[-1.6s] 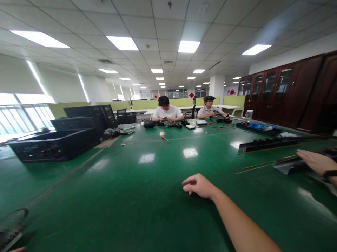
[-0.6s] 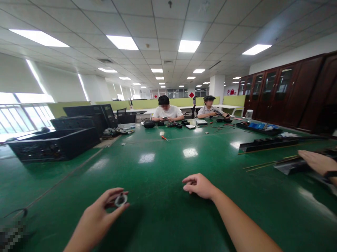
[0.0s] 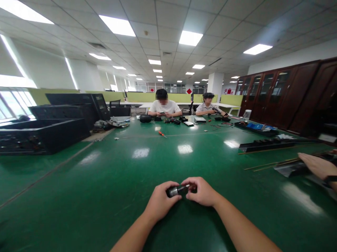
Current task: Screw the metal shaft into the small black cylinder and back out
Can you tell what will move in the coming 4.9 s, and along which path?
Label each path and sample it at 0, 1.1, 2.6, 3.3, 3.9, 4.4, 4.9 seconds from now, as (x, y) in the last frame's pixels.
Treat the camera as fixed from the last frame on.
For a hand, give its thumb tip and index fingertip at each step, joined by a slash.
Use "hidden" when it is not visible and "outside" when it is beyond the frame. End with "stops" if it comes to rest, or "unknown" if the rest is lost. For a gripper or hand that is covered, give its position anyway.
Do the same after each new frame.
black and silver cylinder with metal shaft: (176, 190) (179, 204) (176, 193) (175, 192) stops
left hand: (179, 198)/(181, 189) (181, 216)/(182, 204) (178, 198)/(178, 189) (177, 197)/(177, 187) stops
right hand: (188, 196)/(181, 187) (183, 205)/(181, 204) (182, 195)/(181, 194) (183, 193)/(181, 193) (184, 192)/(182, 191) stops

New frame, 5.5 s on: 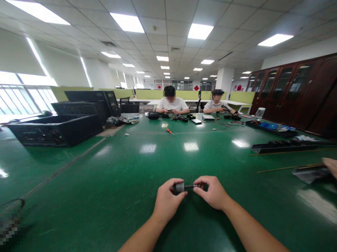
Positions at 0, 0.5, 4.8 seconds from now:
right hand: (195, 188)/(193, 187) (195, 188)/(194, 187) (192, 194)/(186, 193)

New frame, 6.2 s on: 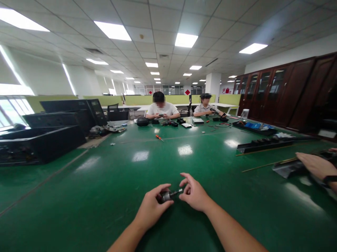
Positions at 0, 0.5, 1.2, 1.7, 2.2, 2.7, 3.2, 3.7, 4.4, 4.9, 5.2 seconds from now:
left hand: (172, 200)/(173, 187) (170, 201)/(172, 193) stops
right hand: (181, 197)/(180, 176) (180, 202)/(174, 188) (178, 202)/(174, 197) stops

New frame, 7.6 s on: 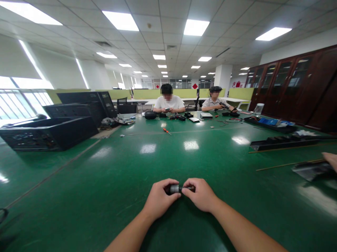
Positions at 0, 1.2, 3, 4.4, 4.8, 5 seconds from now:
black and silver cylinder with metal shaft: (177, 188) (177, 189) hidden outside outside (84, 233)

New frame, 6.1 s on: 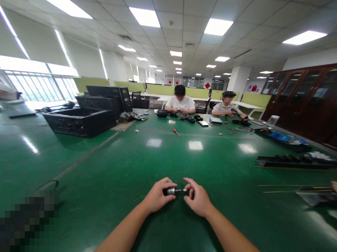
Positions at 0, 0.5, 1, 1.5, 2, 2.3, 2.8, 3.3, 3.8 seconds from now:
right hand: (187, 197)/(184, 179) (183, 198)/(180, 187) (179, 201)/(178, 187) (180, 196)/(178, 193) (179, 194)/(178, 193) (180, 193)/(179, 193) (180, 193)/(180, 192) stops

